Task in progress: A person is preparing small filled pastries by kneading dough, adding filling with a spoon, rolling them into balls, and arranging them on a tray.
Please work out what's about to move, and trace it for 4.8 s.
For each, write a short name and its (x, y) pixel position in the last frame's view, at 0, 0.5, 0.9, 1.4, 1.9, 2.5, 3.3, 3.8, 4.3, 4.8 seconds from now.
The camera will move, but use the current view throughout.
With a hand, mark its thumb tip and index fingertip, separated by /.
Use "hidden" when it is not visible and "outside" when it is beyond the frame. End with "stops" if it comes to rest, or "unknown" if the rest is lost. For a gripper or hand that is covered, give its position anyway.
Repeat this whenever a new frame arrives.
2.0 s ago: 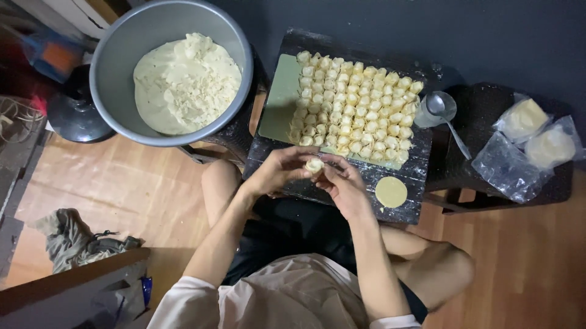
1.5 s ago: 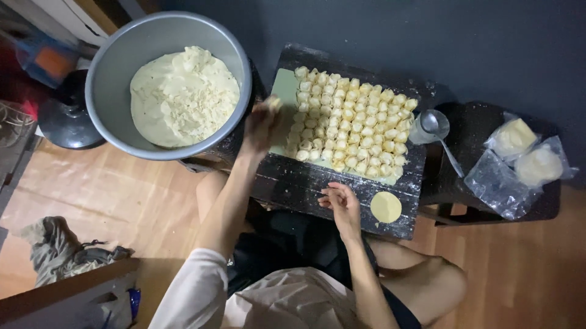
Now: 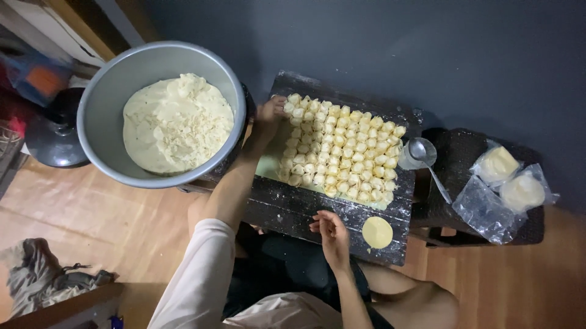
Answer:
left hand: (279, 111)/(286, 100) (253, 158)/(259, 162) (214, 169)/(201, 122) (206, 155)/(203, 137) (203, 146)/(203, 140) (202, 143)/(201, 136) (198, 116)/(204, 108) (210, 115)/(207, 112) (195, 108)/(198, 102) (182, 108)/(185, 102)
right hand: (323, 218)/(317, 213) (291, 186)/(289, 182) (216, 125)/(207, 117) (220, 118)/(209, 119) (222, 118)/(214, 119) (222, 120)/(218, 120) (215, 127)/(211, 102) (220, 125)/(223, 125) (213, 123)/(222, 124) (217, 125)/(211, 111)

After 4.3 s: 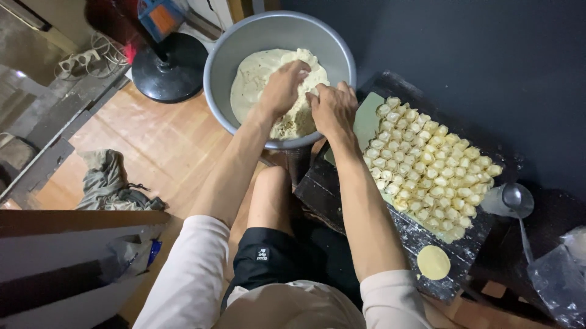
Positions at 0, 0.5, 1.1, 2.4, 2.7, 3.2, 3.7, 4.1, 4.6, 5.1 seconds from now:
left hand: (304, 75)/(308, 70) (291, 71)/(296, 67) (301, 69)/(293, 57) (308, 84)/(313, 85) (311, 87)/(313, 84) (288, 55)/(285, 76) (298, 63)/(294, 74) (297, 84)/(303, 85) (280, 85)/(295, 66) (341, 145)/(355, 108)
right hand: (311, 95)/(319, 99) (315, 98)/(315, 83) (318, 94)/(320, 79) (311, 98)/(315, 102) (308, 97)/(319, 102) (300, 91)/(317, 100) (312, 90)/(314, 89) (316, 91)/(315, 90) (327, 86)/(322, 89) (343, 107)/(355, 81)

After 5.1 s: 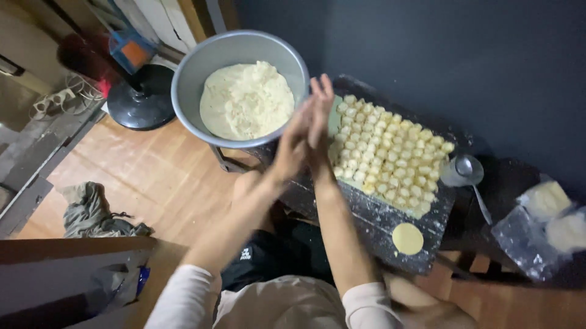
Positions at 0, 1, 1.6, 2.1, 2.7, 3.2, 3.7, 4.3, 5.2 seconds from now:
left hand: (308, 136)/(314, 100) (366, 189)/(398, 157) (346, 184)/(384, 149) (350, 190)/(381, 161) (426, 214)/(434, 180) (399, 227)/(392, 223) (396, 229)/(392, 225) (399, 241)/(405, 236) (393, 212)/(393, 219)
right hand: (306, 102)/(313, 78) (361, 178)/(392, 148) (341, 201)/(390, 168) (406, 224)/(427, 169) (395, 207)/(385, 183) (389, 238)/(400, 239) (397, 234)/(401, 237) (404, 237)/(408, 239) (425, 237)/(425, 234)

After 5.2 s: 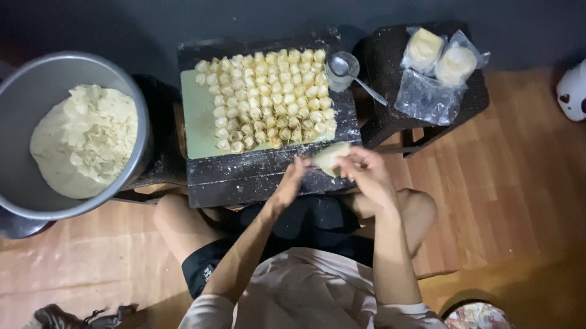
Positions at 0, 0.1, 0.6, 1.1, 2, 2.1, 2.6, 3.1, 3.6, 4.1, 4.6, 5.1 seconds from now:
round yellow dumpling wrapper: (331, 158) (306, 156) (281, 169) (259, 172) (231, 169) (229, 168) (229, 175) (219, 163) (242, 176) (223, 170) (231, 182) (225, 174)
small ball of pale filling: hidden hidden (351, 111) (357, 110) (371, 107) (350, 125) (302, 166) (315, 177) (298, 176) (338, 133) (363, 106) (304, 157)
metal spoon: (358, 81) (358, 81) (358, 80) (360, 76) (354, 79) (325, 104) (264, 153) (277, 166) (260, 167) (270, 178) (353, 77) (331, 89)
left hand: (301, 155)/(312, 156) (283, 152)/(307, 143) (275, 171)/(279, 166) (258, 181)/(258, 166) (240, 166)/(242, 169) (235, 161)/(242, 169) (237, 161)/(249, 160) (228, 159)/(233, 155) (202, 164)/(247, 147) (227, 161)/(235, 152) (220, 164)/(238, 162) (202, 165)/(231, 153)
right hand: (336, 158)/(336, 155) (322, 160)/(321, 157) (367, 87)/(363, 91) (381, 76)/(375, 72) (381, 82)/(373, 81) (357, 100)/(351, 100) (296, 141)/(287, 140) (314, 157)/(307, 156) (292, 156)/(289, 152) (302, 165)/(297, 163) (376, 85)/(373, 79) (307, 155)/(308, 141)

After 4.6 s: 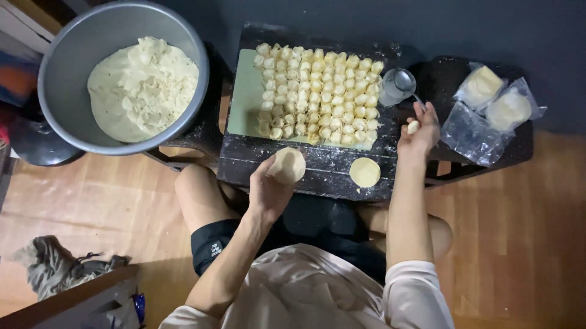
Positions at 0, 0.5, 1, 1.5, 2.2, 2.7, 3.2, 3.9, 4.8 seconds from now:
round yellow dumpling wrapper: (287, 165) (287, 156) (288, 160) (286, 162) (285, 164) (286, 172) (294, 165) (293, 174) (298, 175)
small ball of pale filling: (413, 127) (348, 161) (295, 164) (284, 167) (285, 169) (286, 172) (291, 165) (292, 174) (293, 174)
left hand: (274, 146)/(290, 148) (259, 142)/(287, 138) (269, 152)/(293, 144) (288, 160)/(296, 159) (289, 170)/(292, 156) (297, 174)/(299, 161) (289, 166)/(286, 158) (284, 167)/(292, 167) (287, 174)/(291, 159)
right hand: (434, 111)/(431, 104) (352, 160)/(356, 147) (293, 169)/(296, 156) (290, 171)/(312, 145) (295, 173)/(298, 162) (291, 177)/(293, 163) (295, 171)/(300, 161) (296, 173)/(300, 163) (312, 168)/(307, 157)

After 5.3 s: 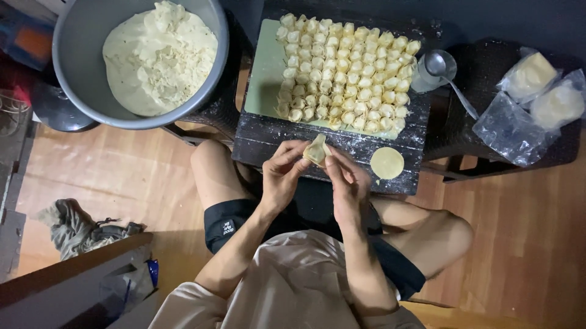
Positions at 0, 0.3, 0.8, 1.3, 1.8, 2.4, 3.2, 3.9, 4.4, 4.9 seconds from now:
round yellow dumpling wrapper: (316, 153) (320, 159) (321, 156) (319, 161) (315, 169) (310, 173) (311, 172) (312, 172) (311, 178) (314, 170)
small ball of pale filling: (316, 154) (320, 161) (320, 156) (319, 161) (315, 169) (310, 173) (311, 172) (313, 171) hidden hidden
left hand: (311, 160)/(309, 142) (317, 168)/(321, 146) (321, 166)/(318, 144) (325, 176)/(324, 146) (345, 178)/(336, 149) (345, 163)/(330, 174) (344, 162)/(326, 174) (343, 166)/(328, 175) (343, 187)/(329, 175) (340, 189)/(332, 155)
right hand: (328, 158)/(325, 145) (326, 165)/(326, 154) (331, 164)/(333, 149) (328, 165)/(327, 152) (328, 167)/(327, 159) (324, 178)/(329, 161) (315, 174)/(326, 157) (308, 177)/(323, 160) (304, 181)/(311, 152) (307, 172)/(310, 149)

